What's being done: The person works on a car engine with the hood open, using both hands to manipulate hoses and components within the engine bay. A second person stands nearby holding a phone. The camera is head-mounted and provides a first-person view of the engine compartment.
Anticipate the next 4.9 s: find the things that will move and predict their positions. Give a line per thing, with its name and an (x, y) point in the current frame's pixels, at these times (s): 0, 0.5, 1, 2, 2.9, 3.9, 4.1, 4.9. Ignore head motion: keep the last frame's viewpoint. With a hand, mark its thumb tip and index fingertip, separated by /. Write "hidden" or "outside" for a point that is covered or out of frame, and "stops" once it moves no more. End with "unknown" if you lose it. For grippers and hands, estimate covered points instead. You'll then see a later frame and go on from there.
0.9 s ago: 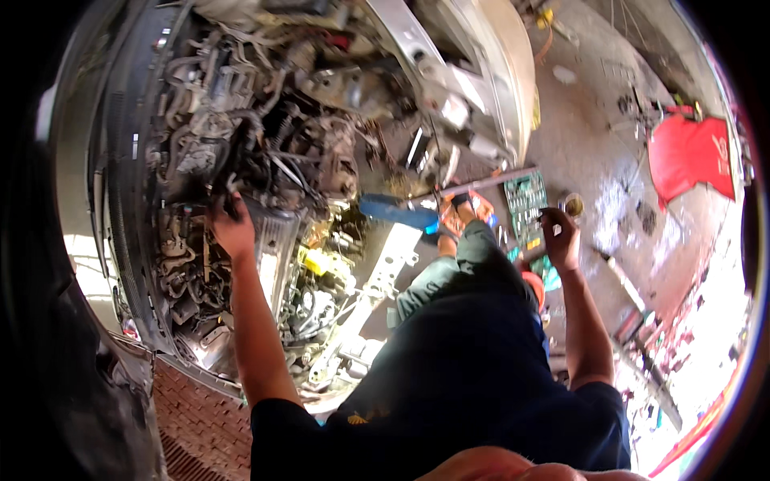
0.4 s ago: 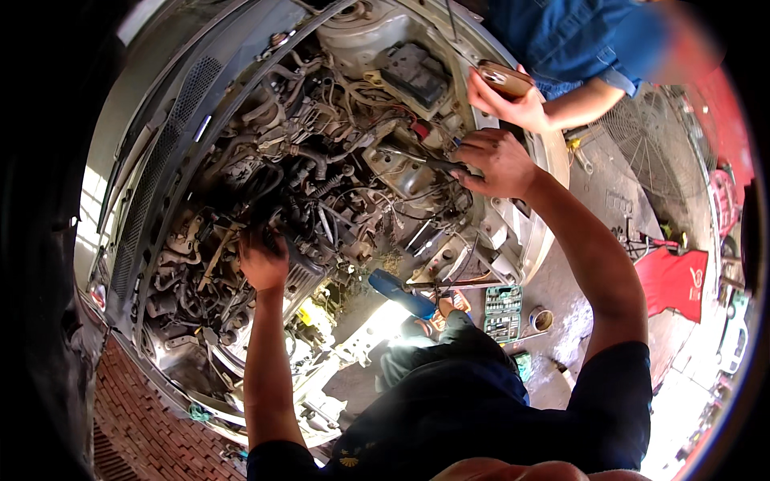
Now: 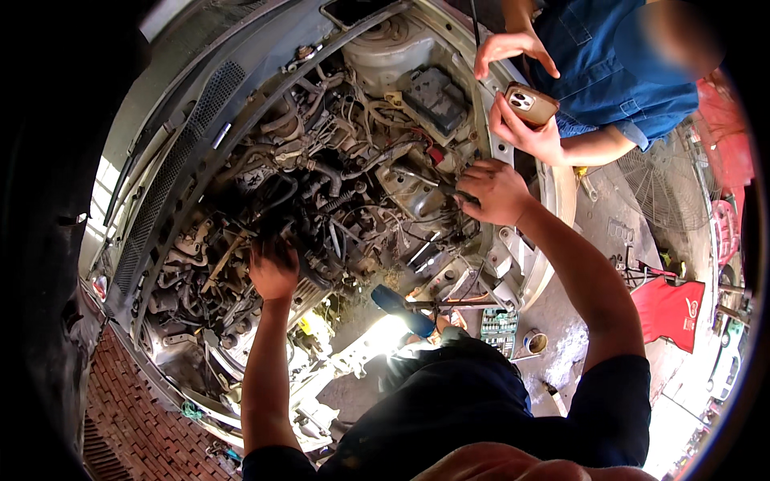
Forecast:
phone in orange-brown case: (531, 105) (531, 105) (531, 105) (531, 105) (531, 105) (519, 113) (519, 101) (540, 136)
right hand: (462, 201)/(465, 188) (460, 196)/(464, 186) (461, 196)/(464, 185) (463, 195)/(467, 184) (460, 193)/(464, 181) (505, 131)/(524, 107) (511, 115)/(536, 82) (534, 145)/(559, 120)

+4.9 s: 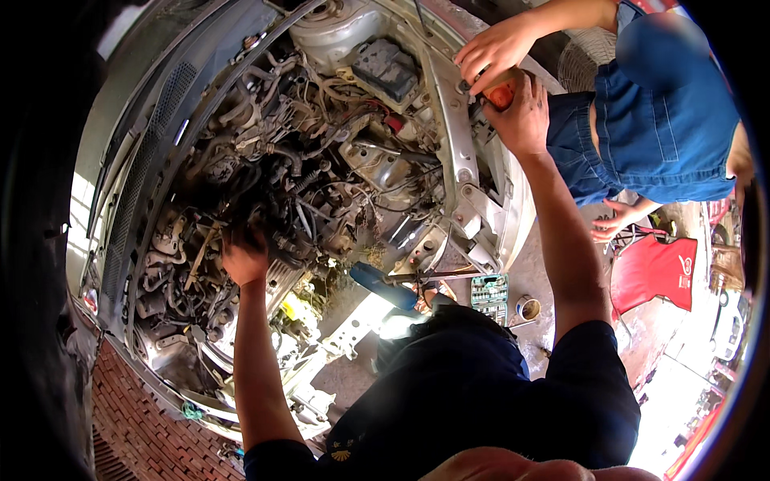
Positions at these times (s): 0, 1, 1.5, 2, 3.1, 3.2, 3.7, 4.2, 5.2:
phone in orange-brown case: (493, 90) (473, 81) (451, 71) (435, 79) hidden hidden hidden (479, 110) (479, 110)
long screwdriver with yellow handle: hidden hidden hidden hidden hidden hidden (620, 312) (598, 301) (485, 397)
left hand: (250, 228)/(242, 221) (252, 228)/(242, 218) (251, 229)/(241, 218) (254, 226)/(244, 218) (250, 231)/(240, 221) (248, 230)/(237, 220) (253, 223)/(239, 213) (254, 223)/(240, 217) (243, 212)/(230, 205)
right hand: (489, 101)/(512, 72) (475, 120)/(476, 100) (463, 91)/(474, 65) (448, 95)/(456, 64) (444, 200)/(436, 187) (467, 233)/(463, 225) (510, 358)/(516, 351) (551, 297)/(532, 307) (472, 393)/(482, 390)

